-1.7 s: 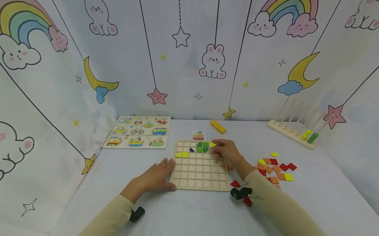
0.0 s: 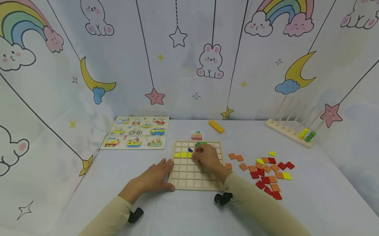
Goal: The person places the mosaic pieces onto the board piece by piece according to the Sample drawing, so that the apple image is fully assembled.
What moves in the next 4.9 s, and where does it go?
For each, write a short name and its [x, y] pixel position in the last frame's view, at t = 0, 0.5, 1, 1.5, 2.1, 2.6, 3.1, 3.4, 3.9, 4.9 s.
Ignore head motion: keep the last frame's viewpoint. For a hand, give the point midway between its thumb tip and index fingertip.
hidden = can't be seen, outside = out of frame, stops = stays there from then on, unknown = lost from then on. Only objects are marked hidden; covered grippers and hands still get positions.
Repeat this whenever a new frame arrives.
yellow mosaic tile: [272, 153] [272, 153] [271, 154] [271, 153] [270, 152] [270, 146] [264, 140] [237, 139] [213, 142] [199, 154]
right hand: [194, 153] [243, 135] [274, 152] [275, 155] [273, 154] [273, 144] [264, 140] [237, 139] [213, 143] [200, 158]

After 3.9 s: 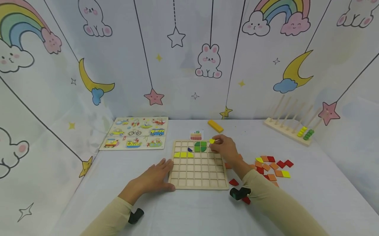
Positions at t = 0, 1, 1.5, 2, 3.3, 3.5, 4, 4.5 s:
yellow mosaic tile: [212, 142] [199, 154] stops
right hand: [212, 143] [199, 158] [199, 158] [199, 157] [270, 154] [281, 165] [287, 176] [287, 177]

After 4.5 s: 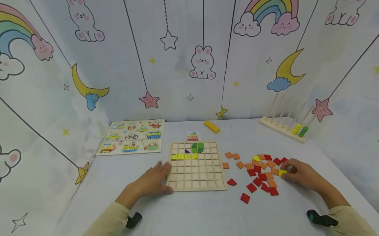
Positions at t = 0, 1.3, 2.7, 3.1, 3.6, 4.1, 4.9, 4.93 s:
yellow mosaic tile: [282, 172] [246, 144] [201, 156] stops
yellow quarter-circle mosaic tile: [256, 159] [256, 159] [256, 159] [256, 159] [256, 159] [256, 158] [251, 153] [251, 152]
right hand: [283, 174] [247, 144] [201, 156] [203, 155] [254, 155] [259, 159] [254, 154] [255, 154]

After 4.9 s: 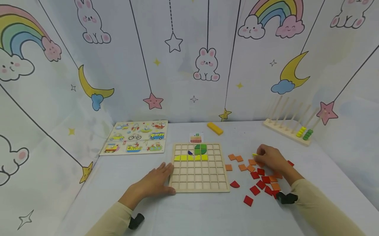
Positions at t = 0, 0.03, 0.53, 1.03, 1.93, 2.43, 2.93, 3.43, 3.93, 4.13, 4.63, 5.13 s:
yellow quarter-circle mosaic tile: [255, 155] [255, 155] [258, 147] [255, 148] [217, 152] [212, 157] stops
orange square mosaic tile: [239, 159] [239, 159] [239, 159] [239, 159] [239, 159] [239, 159] [239, 159] [239, 159] [239, 159] [239, 159] [240, 156] [231, 153]
right hand: [258, 157] [258, 156] [258, 146] [255, 148] [217, 152] [212, 158] [212, 157] [223, 150] [241, 157] [241, 159] [242, 156] [233, 151]

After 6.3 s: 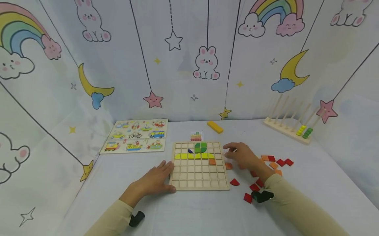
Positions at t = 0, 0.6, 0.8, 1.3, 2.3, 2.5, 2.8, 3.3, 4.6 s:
orange square mosaic tile: hidden [232, 155] [232, 156] [233, 150] [205, 162] stops
orange square mosaic tile: [251, 160] [251, 160] [251, 160] [251, 160] [251, 160] [251, 160] [251, 159] [250, 159] [242, 148]
right hand: [225, 153] [232, 156] [233, 157] [233, 151] [205, 162] [208, 159] [236, 148] [252, 161] [242, 148]

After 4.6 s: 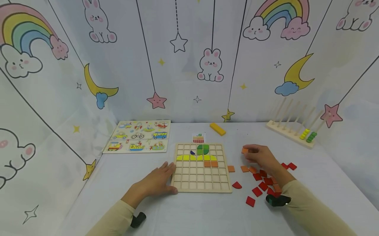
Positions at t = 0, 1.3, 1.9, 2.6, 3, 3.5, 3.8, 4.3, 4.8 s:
orange square mosaic tile: [245, 151] [200, 163] stops
right hand: [245, 151] [199, 165] [212, 157] [267, 154] [269, 154] stops

